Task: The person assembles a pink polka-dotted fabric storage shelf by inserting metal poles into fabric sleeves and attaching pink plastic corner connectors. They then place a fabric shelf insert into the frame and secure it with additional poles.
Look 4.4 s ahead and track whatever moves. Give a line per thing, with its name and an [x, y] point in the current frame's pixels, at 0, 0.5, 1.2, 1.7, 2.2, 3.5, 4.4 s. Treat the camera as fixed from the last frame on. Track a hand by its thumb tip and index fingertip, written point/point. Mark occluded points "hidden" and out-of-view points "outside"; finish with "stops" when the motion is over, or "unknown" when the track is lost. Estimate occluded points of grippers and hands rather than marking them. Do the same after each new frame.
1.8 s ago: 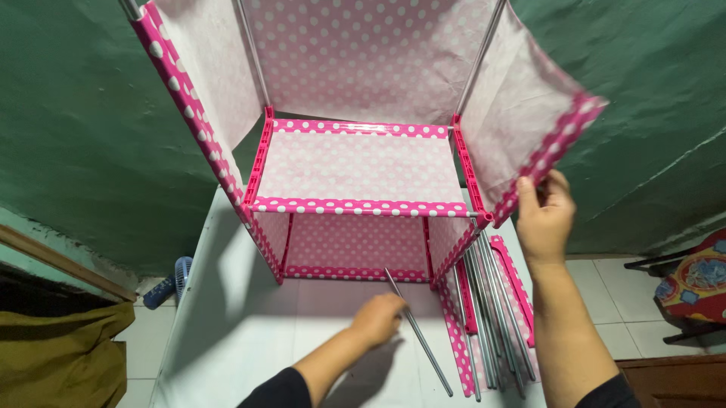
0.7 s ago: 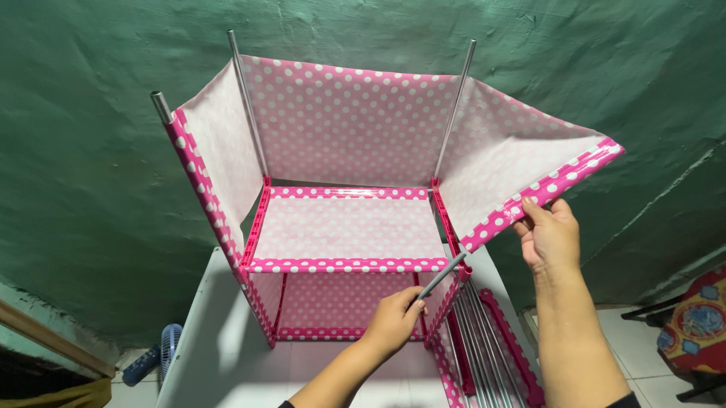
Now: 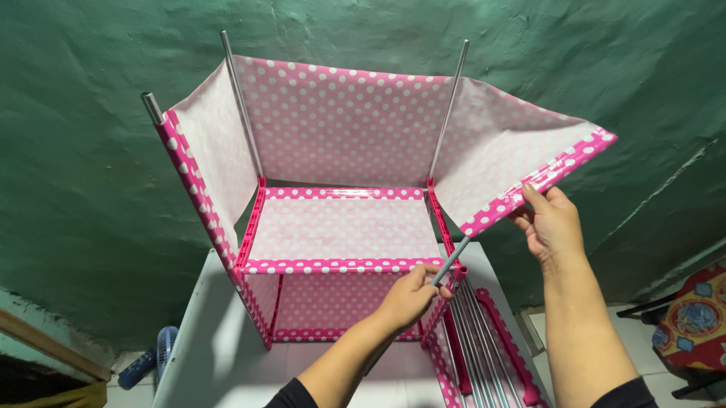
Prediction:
metal pole: [425, 298] [451, 271] [462, 230] [482, 201] [507, 152] [492, 197] [487, 199]
left hand: [436, 285]/[442, 277] [456, 259]/[448, 236] [458, 252]/[453, 225] [453, 263]/[454, 260] [447, 272]/[444, 247] [402, 254]/[393, 232] [159, 92]/[186, 106]
right hand: [528, 187]/[523, 184] [515, 168]/[506, 176] [494, 177]/[489, 173] [494, 186]/[487, 187] [482, 196]/[481, 191] [480, 246]/[496, 208] [543, 93]/[521, 137]

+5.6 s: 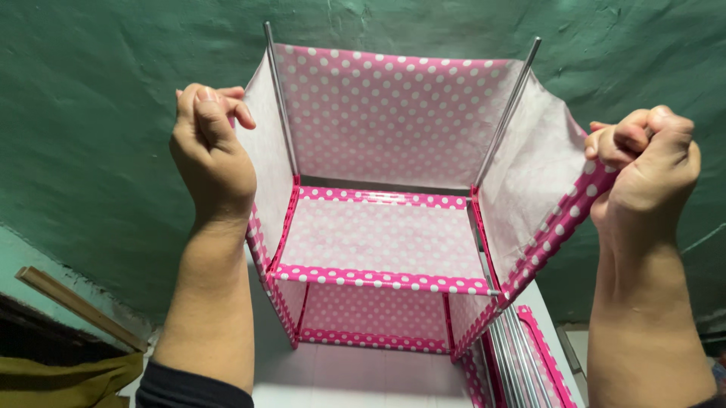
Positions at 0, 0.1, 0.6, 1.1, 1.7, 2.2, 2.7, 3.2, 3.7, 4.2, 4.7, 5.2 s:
pink polka-dot fabric shelf: [383, 221] [381, 220] [381, 223] [378, 233] [378, 220] [380, 222] [380, 222] [380, 222] [380, 222] [380, 222] [380, 222] [378, 207]
metal pole: [558, 227] [553, 226] [555, 232] [565, 211] [565, 211] [565, 211] [565, 211] [565, 211] [565, 211] [565, 211] [565, 211] hidden
pink plastic connector bar: [490, 377] [490, 377] [490, 377] [490, 377] [490, 377] [490, 377] [490, 377] [490, 370] [559, 350] [429, 395] [287, 386] outside
left hand: [203, 91]/[231, 111] [206, 90]/[233, 108] [201, 91]/[236, 115] [204, 244]/[147, 220] [277, 320]/[274, 308] [286, 353]/[267, 332] outside outside outside [434, 398]/[439, 347] [357, 301]/[355, 278] [185, 139]/[153, 94]
right hand: [664, 115]/[633, 158] [665, 112]/[630, 154] [672, 107]/[634, 160] [611, 278]/[635, 266] [489, 311]/[496, 303] [561, 368]/[561, 361] outside/[556, 402] [481, 398]/[497, 390] [538, 407]/[536, 385] outside/[461, 406] [352, 372]/[339, 303] outside

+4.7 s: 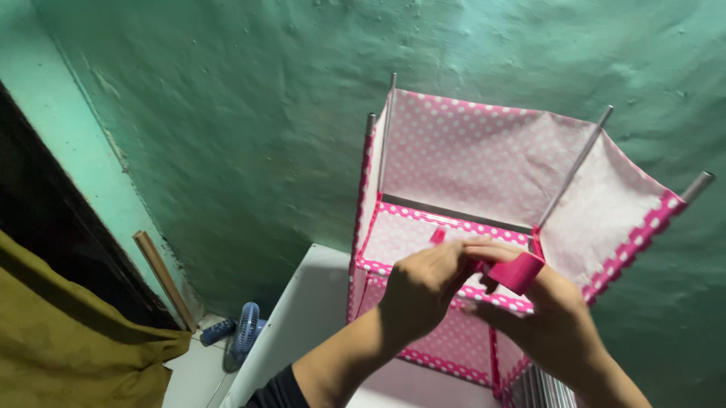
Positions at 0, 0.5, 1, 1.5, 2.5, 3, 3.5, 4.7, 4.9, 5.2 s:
pink polka-dot fabric shelf: [459, 232] [459, 228] [454, 221] [457, 222] [452, 224] [452, 224] [449, 223] [448, 218] stops
pink plastic connector bar: [482, 261] [434, 42] [414, 39] [385, 74] [380, 86] stops
left hand: [476, 266]/[478, 248] [380, 137]/[369, 107] [376, 136]/[372, 108] [379, 137]/[372, 107] [375, 133]/[375, 119] [370, 129]/[375, 119] [364, 128]/[375, 121] [366, 130]/[375, 123] [365, 128]/[372, 119] [364, 127]/[372, 117]
right hand: [473, 307]/[476, 254] [428, 44]/[434, 31] [407, 46]/[413, 36] [386, 93]/[376, 74] [383, 116]/[369, 94] [383, 116]/[369, 96] [383, 115]/[369, 98] [380, 106]/[371, 94] [379, 109]/[369, 93] [374, 113]/[366, 96]

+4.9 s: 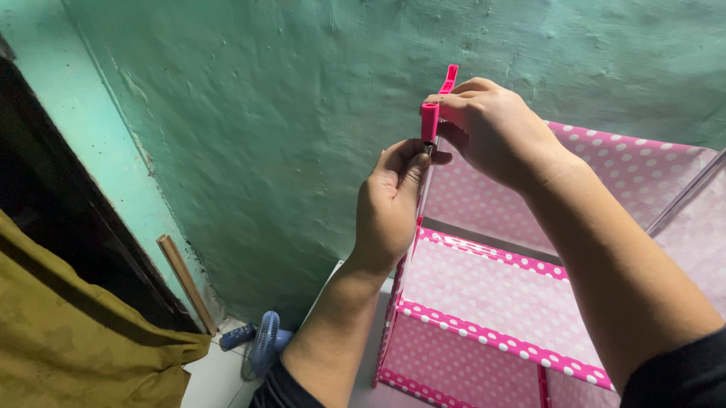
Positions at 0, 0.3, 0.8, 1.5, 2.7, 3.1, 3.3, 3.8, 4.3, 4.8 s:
pink polka-dot fabric shelf: [505, 266] [504, 267] [509, 273] [497, 257] [494, 265] [520, 294] [524, 313] [510, 290] [508, 284] [508, 284]
left hand: [421, 156]/[430, 144] [420, 155]/[430, 141] [437, 134]/[441, 112] [435, 140]/[442, 116] [431, 159]/[428, 102] [433, 166]/[432, 102] [422, 182]/[403, 120] [391, 291]/[385, 268] [402, 331]/[369, 288] [387, 324]/[390, 314]
right hand: [439, 131]/[428, 110] [433, 136]/[424, 114] [494, 101]/[460, 64] [465, 126]/[440, 91] [431, 150]/[434, 109] [457, 150]/[453, 103] [560, 176]/[574, 118] [697, 402]/[722, 399] [656, 368]/[673, 356] [390, 249]/[412, 230]

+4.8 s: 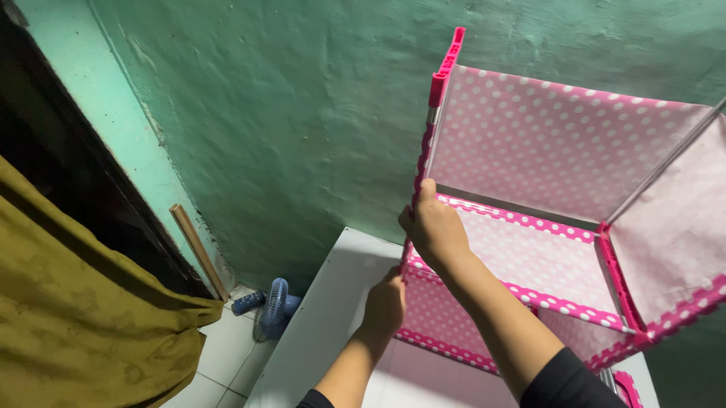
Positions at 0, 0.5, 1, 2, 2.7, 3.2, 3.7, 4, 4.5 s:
left hand: [402, 282]/[404, 273] [403, 280]/[402, 268] [412, 269]/[408, 256] [383, 340]/[381, 320] [383, 336]/[381, 325] [382, 338]/[382, 328] [378, 350]/[380, 324] [374, 357]/[383, 323] [370, 348]/[365, 311]
right hand: [405, 210]/[425, 192] [407, 216]/[420, 197] [705, 330]/outside [450, 367]/[446, 351] [419, 350]/[412, 334] [415, 351]/[409, 332] [543, 407]/[554, 380] outside/[548, 380] outside

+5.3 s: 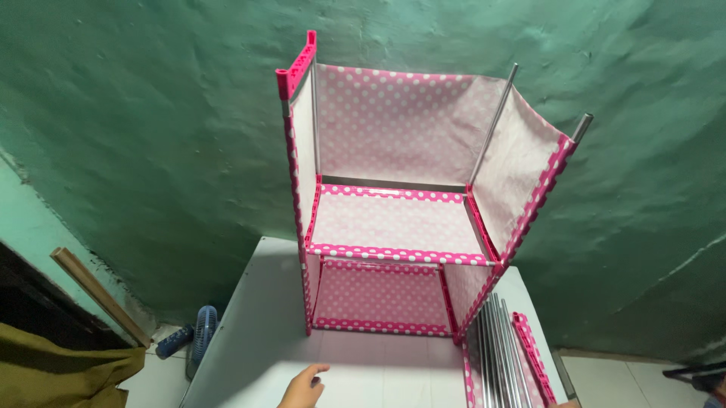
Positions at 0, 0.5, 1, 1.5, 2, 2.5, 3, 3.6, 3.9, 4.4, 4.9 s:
pink polka-dot fabric shelf: [394, 210] [394, 210] [384, 211] [386, 207] stops
metal pole: [540, 195] [540, 195] [535, 192] [547, 183] [545, 184] [533, 177] [532, 173] [527, 176] stops
pink plastic connector bar: [535, 360] [534, 313] [634, 93] [554, 68] [547, 64] [544, 79] [541, 77] [540, 76] [537, 76] [540, 77] [545, 79]
left hand: [325, 381]/[330, 361] [436, 341]/[439, 310] [525, 241]/[512, 207] [531, 217]/[520, 208] [527, 210]/[521, 205] [562, 140]/[548, 102] [558, 127]/[559, 115] [562, 126]/[564, 113] [561, 126]/[566, 118] [537, 120]/[535, 103] [472, 120]/[480, 88]
right hand: [543, 373]/[550, 369] [549, 374]/[531, 363] [663, 208]/[669, 178] [572, 80]/[584, 71] [571, 77]/[579, 66] [564, 93]/[564, 86] [556, 92]/[564, 82] [557, 93]/[570, 85] [552, 92]/[558, 82] [548, 90]/[555, 79] [558, 91]/[575, 92]

